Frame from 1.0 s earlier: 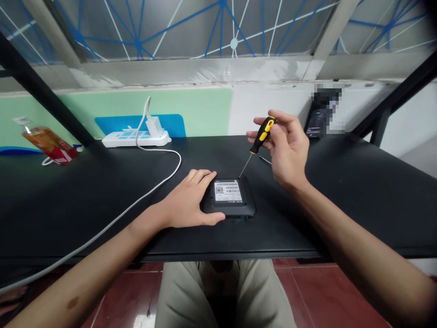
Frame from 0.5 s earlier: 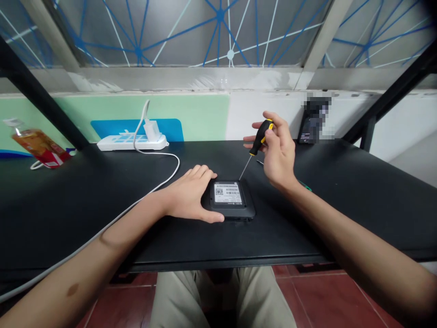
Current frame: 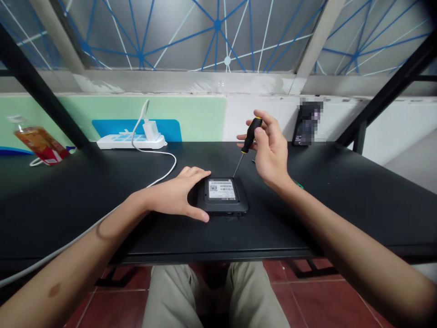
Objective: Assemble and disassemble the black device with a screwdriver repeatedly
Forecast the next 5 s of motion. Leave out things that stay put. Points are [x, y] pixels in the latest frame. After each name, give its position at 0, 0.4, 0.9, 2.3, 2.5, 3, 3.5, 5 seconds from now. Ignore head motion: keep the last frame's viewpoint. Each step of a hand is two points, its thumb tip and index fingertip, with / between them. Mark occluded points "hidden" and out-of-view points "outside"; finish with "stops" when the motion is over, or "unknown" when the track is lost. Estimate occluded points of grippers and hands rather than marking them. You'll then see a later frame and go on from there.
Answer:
yellow and black screwdriver: [247, 144] [252, 145] [251, 147] [259, 143] [252, 148] [246, 155] stops
right hand: [257, 127]/[253, 113] [249, 130]/[256, 117] [248, 132]/[256, 117] [258, 128]/[268, 108] [248, 132]/[255, 110] [236, 140]/[243, 116] [253, 124]/[244, 120] [255, 127]/[244, 122]

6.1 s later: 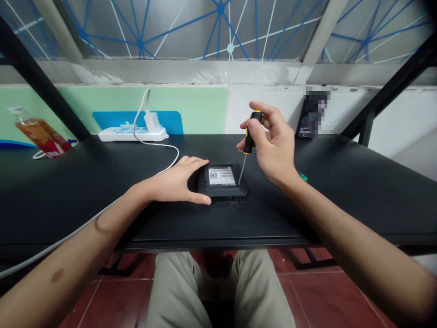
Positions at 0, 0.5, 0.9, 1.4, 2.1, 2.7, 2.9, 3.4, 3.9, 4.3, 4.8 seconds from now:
yellow and black screwdriver: [249, 144] [253, 141] [253, 140] [253, 141] [254, 141] [252, 143] [253, 142] [258, 139] [256, 140] [253, 141] [262, 130]
left hand: [211, 202]/[209, 161] [212, 203]/[209, 161] [212, 202]/[209, 162] [211, 203]/[209, 161] [211, 203]/[210, 161] [224, 212]/[231, 172] [230, 218]/[239, 184] [232, 216]/[236, 181] [232, 214]/[236, 182] [232, 214]/[238, 184] [231, 212]/[240, 184]
right hand: [251, 119]/[249, 106] [254, 120]/[256, 100] [256, 118]/[259, 101] [255, 121]/[256, 102] [255, 119]/[259, 98] [251, 125]/[254, 98] [251, 124]/[255, 97] [262, 115]/[267, 93] [259, 115]/[260, 98] [251, 121]/[255, 104] [266, 109]/[280, 90]

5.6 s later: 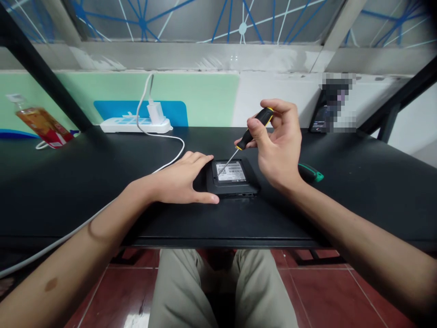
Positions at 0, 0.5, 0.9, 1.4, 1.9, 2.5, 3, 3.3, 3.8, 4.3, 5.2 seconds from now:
yellow and black screwdriver: [246, 138] [242, 137] [243, 138] [242, 138] [242, 139] [243, 138] [242, 139] [242, 138] [268, 124] stops
right hand: [250, 122]/[260, 106] [263, 114]/[253, 99] [261, 116]/[252, 104] [257, 119]/[253, 97] [261, 118]/[253, 97] [258, 119]/[250, 99] [248, 126]/[252, 98] [246, 128]/[258, 93] [271, 107]/[285, 92] [266, 112]/[278, 92] [277, 104]/[282, 90]

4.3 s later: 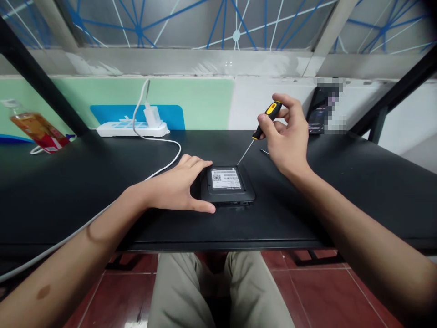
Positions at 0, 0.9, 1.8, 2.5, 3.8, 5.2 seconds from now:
yellow and black screwdriver: [261, 130] [260, 130] [262, 132] [262, 130] [258, 136] [256, 139]
right hand: [259, 116]/[271, 97] [269, 109]/[273, 95] [270, 108]/[275, 100] [278, 106]/[277, 96] [253, 119]/[264, 94] [254, 116]/[260, 100]

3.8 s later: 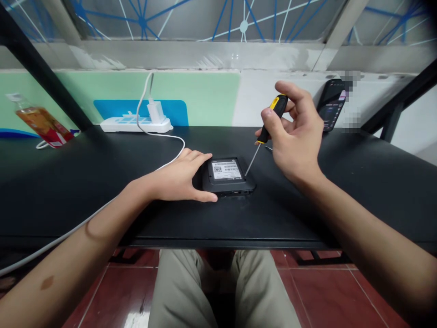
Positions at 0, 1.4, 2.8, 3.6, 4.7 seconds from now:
yellow and black screwdriver: [266, 131] [264, 134] [265, 135] [251, 134] [242, 137]
right hand: [261, 113]/[274, 86] [262, 109]/[269, 93] [267, 108]/[270, 90] [262, 109]/[274, 100] [246, 121]/[254, 105]

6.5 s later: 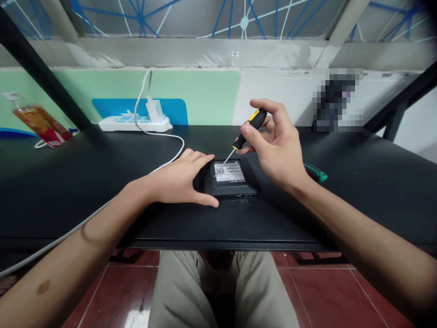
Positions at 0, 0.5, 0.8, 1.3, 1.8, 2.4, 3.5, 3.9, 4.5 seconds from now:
yellow and black screwdriver: [243, 138] [260, 129] [263, 148] [259, 164] stops
green and black screwdriver: [310, 169] hidden hidden hidden [300, 163] [316, 133] [291, 143] stops
right hand: [242, 128]/[250, 104] [260, 114]/[278, 97] [251, 135]/[255, 122] [245, 150]/[248, 141] [303, 163]/[313, 165] [328, 139]/[330, 136] [305, 123]/[302, 114] [306, 123]/[304, 112] [300, 132]/[318, 108]

